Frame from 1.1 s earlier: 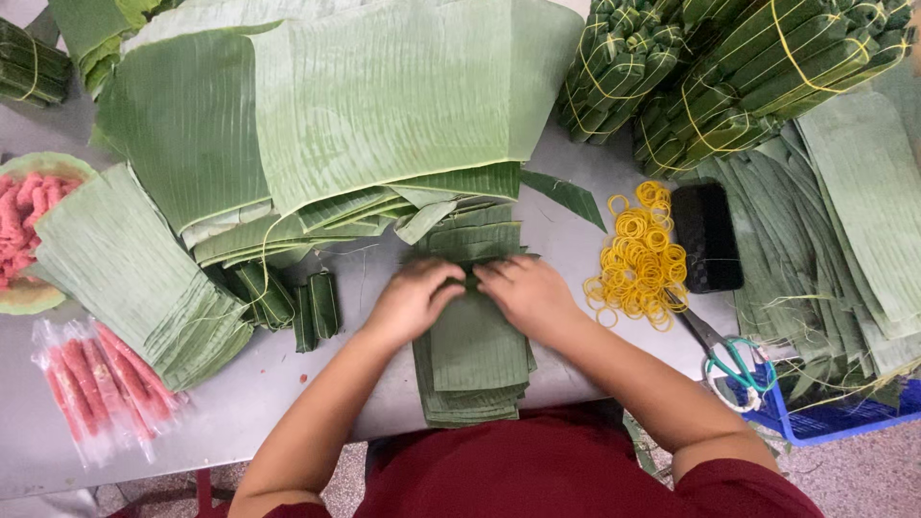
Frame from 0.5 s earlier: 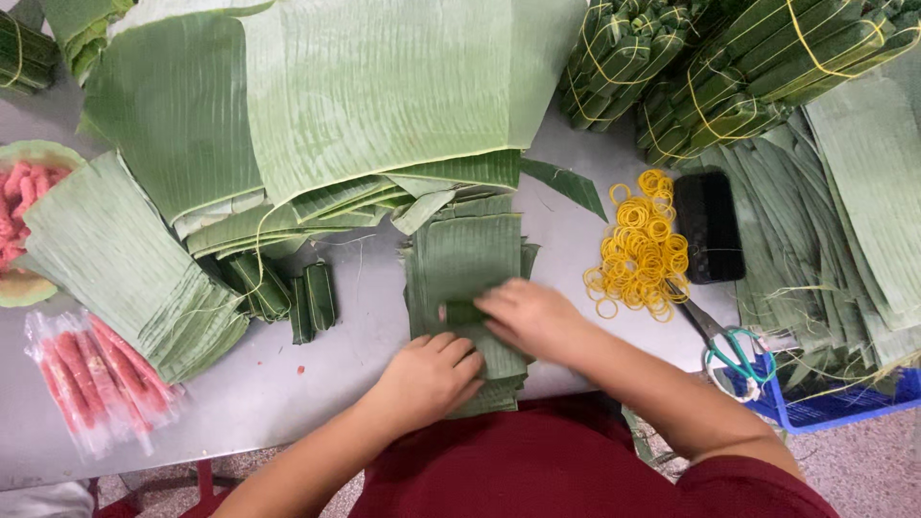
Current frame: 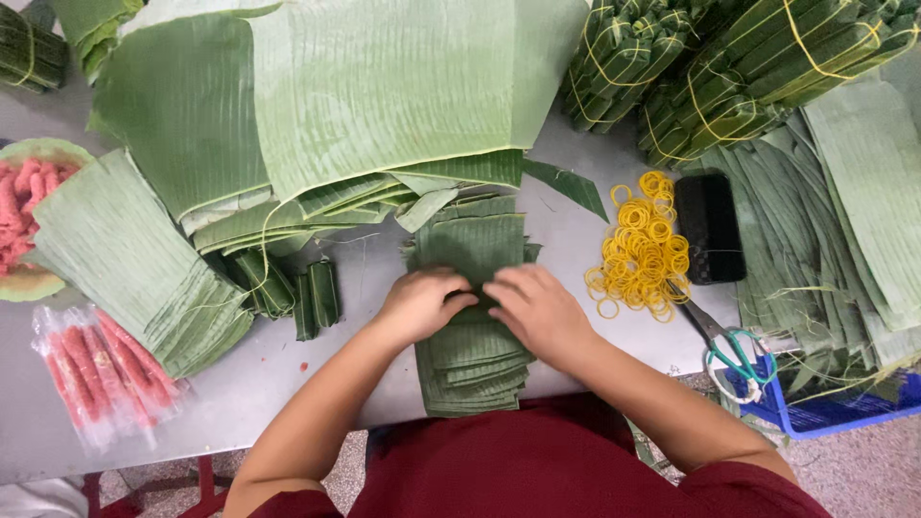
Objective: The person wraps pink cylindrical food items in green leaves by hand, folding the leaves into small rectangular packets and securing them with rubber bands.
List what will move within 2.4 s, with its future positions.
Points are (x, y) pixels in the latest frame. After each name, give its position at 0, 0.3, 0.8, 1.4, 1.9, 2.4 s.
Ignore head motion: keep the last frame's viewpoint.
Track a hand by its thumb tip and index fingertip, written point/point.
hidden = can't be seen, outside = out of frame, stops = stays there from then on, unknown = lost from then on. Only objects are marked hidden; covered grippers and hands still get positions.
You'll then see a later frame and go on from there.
rolled green banana leaf packet: (472, 299) (473, 304) (472, 280) (454, 255) (464, 307) (481, 320)
left hand: (472, 302)/(463, 293) (468, 322)/(468, 299) (468, 296)/(464, 277) (465, 262)/(446, 234) (486, 306)/(481, 285) (483, 374)/(470, 274)
right hand: (498, 316)/(494, 289) (485, 322)/(482, 297) (486, 295)/(480, 274) (489, 270)/(480, 238) (479, 352)/(458, 309) (491, 369)/(476, 296)

